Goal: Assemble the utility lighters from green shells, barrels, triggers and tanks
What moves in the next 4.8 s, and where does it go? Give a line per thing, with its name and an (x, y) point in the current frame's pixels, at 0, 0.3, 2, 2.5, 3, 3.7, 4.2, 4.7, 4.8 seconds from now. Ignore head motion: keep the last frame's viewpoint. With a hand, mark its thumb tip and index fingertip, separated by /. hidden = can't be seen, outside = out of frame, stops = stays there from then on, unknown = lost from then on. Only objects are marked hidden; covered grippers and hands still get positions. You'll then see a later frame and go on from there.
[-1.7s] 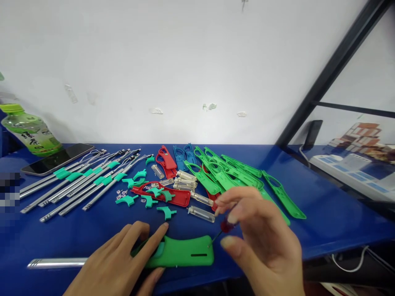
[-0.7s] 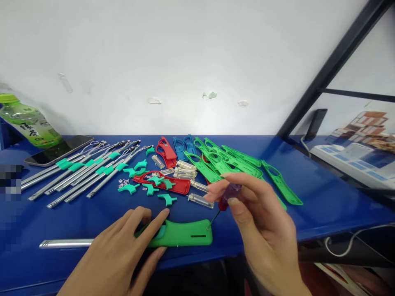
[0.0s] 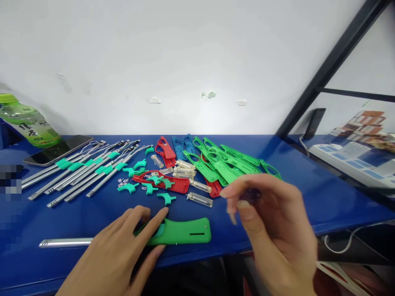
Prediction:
small screwdriver with purple and red handle: (246, 200) (231, 224) hidden hidden hidden (233, 240) (235, 232) (230, 238) (231, 239)
green lighter shell half (cover): (179, 232) (180, 232) (163, 233) (167, 233) (169, 233) (183, 238) (182, 231) (185, 232) (185, 232)
green lighter shell half (base): hidden hidden hidden hidden hidden (183, 246) (183, 221) (185, 224) (185, 224)
metal lighter barrel with teal collar and wires: (90, 242) (89, 241) (83, 245) (92, 246) (94, 241) (96, 253) (111, 239) (120, 231) (120, 231)
teal plastic trigger: (160, 230) (160, 229) (156, 230) (156, 230) (158, 229) (169, 238) (168, 232) (171, 235) (171, 235)
left hand: (155, 241)/(169, 211) (155, 240)/(170, 209) (143, 243)/(166, 245) (110, 182)/(111, 185) (131, 247)/(138, 226) (118, 264)/(141, 239) (135, 239)/(130, 233) (134, 234)/(138, 221) (134, 235)/(139, 219)
right hand: (239, 200)/(235, 185) (211, 221)/(207, 222) unknown

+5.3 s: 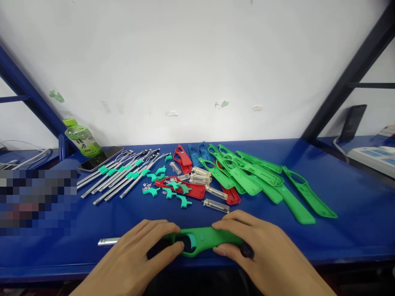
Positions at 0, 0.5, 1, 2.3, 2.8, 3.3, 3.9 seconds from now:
small screwdriver with purple and red handle: (248, 250) (246, 250) (241, 250) hidden hidden hidden (240, 236)
green lighter shell half (cover): (205, 239) (206, 236) (203, 233) hidden hidden (341, 196) (341, 196)
metal lighter barrel with teal collar and wires: (139, 240) (141, 230) (140, 229) (146, 228) (143, 225) stops
teal plastic trigger: (192, 241) (191, 237) (191, 234) (190, 232) (186, 229) (154, 202) (154, 202)
left hand: (159, 246)/(183, 246) (157, 242)/(182, 239) (160, 237)/(181, 236) (170, 222)/(186, 227) (161, 220)/(182, 229) (147, 197)/(148, 202) (189, 224)/(202, 229)

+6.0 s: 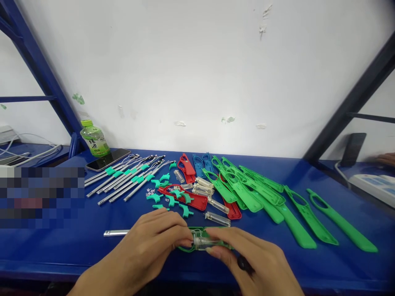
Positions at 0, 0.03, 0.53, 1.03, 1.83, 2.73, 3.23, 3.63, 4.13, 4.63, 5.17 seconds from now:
green lighter shell half (base): (196, 240) (196, 240) (200, 239) (200, 239) (198, 243) (201, 240) (200, 238) (199, 237) (200, 238) (200, 239) (242, 197)
metal lighter barrel with teal collar and wires: (139, 233) (139, 233) (145, 232) (145, 232) (149, 224) (128, 181) (137, 184) (135, 182) (133, 181) (133, 180) hidden
clear plastic fuel tank: (209, 242) (209, 242) (192, 186) (197, 184) (204, 183) stops
left hand: (182, 231)/(190, 245) (183, 231)/(189, 245) (146, 191)/(141, 198) (147, 194)/(148, 198) (162, 227)/(175, 225) (136, 175)/(134, 182) (161, 169)/(157, 162) unknown
right hand: (211, 248)/(202, 235) (212, 248)/(202, 234) (190, 183)/(193, 189) (175, 181)/(178, 171) (213, 251)/(205, 242) (219, 247)/(209, 238) (216, 247)/(208, 238) (215, 246)/(207, 237) (214, 246)/(208, 238) (216, 247)/(210, 240) (250, 209)/(253, 206)

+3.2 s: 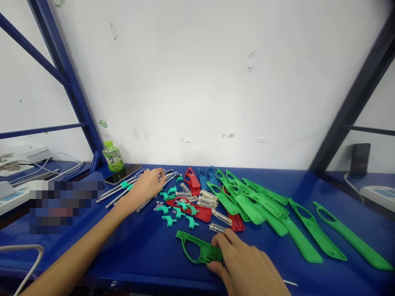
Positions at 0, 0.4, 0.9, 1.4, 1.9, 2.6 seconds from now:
green lighter shell half (base): (207, 251) (206, 250) (207, 251) (207, 251) (245, 209) (258, 209)
right hand: (222, 260)/(214, 250) (221, 259)/(213, 248) (221, 259)/(214, 250) (222, 260)/(215, 252) (253, 220)/(255, 217) unknown

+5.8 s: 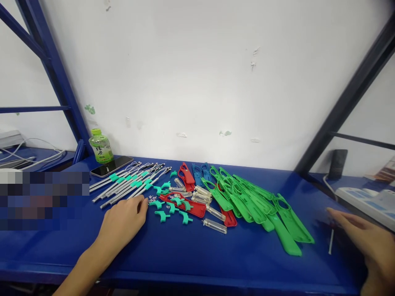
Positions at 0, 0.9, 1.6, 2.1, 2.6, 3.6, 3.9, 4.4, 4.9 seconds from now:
small screwdriver with purple and red handle: hidden (331, 230) (312, 221) stops
green lighter shell half (base): (249, 206) (249, 206) (249, 206) (249, 206) (248, 206) (200, 267) (198, 267) (199, 265) (199, 256)
metal lighter barrel with teal collar and wires: (141, 189) (141, 189) (141, 189) (145, 188) (141, 185) (161, 243) (152, 248) (151, 250) (150, 251)
left hand: (144, 199)/(143, 212) (146, 200)/(142, 214) (137, 191)/(134, 202) (134, 193)/(133, 202) (131, 188)/(129, 194) (142, 236)/(137, 247) (131, 243)/(131, 250) (134, 255)/(144, 238) (154, 252)/(165, 249)

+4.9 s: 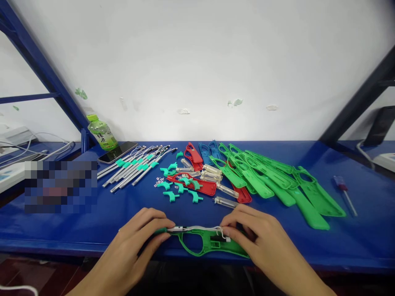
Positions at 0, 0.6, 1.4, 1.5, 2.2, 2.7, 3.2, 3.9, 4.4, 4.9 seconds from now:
metal lighter barrel with teal collar and wires: (160, 230) (162, 219) (171, 214) (171, 215) (176, 211) stops
left hand: (165, 231)/(175, 227) (166, 219)/(176, 217) (185, 200)/(188, 217) (184, 201)/(189, 216) (190, 207)/(192, 210) (191, 210)/(193, 210) (191, 209)/(193, 211) (192, 211)/(196, 215) (193, 212)/(197, 218) (189, 210)/(196, 211)
right hand: (223, 224)/(221, 234) (216, 223)/(208, 207) (201, 201)/(199, 215) (201, 201)/(200, 214) (204, 204)/(207, 220) (206, 204)/(207, 219) (207, 206)/(203, 214) (208, 211)/(207, 224) (207, 211)/(208, 225) (205, 205)/(204, 219)

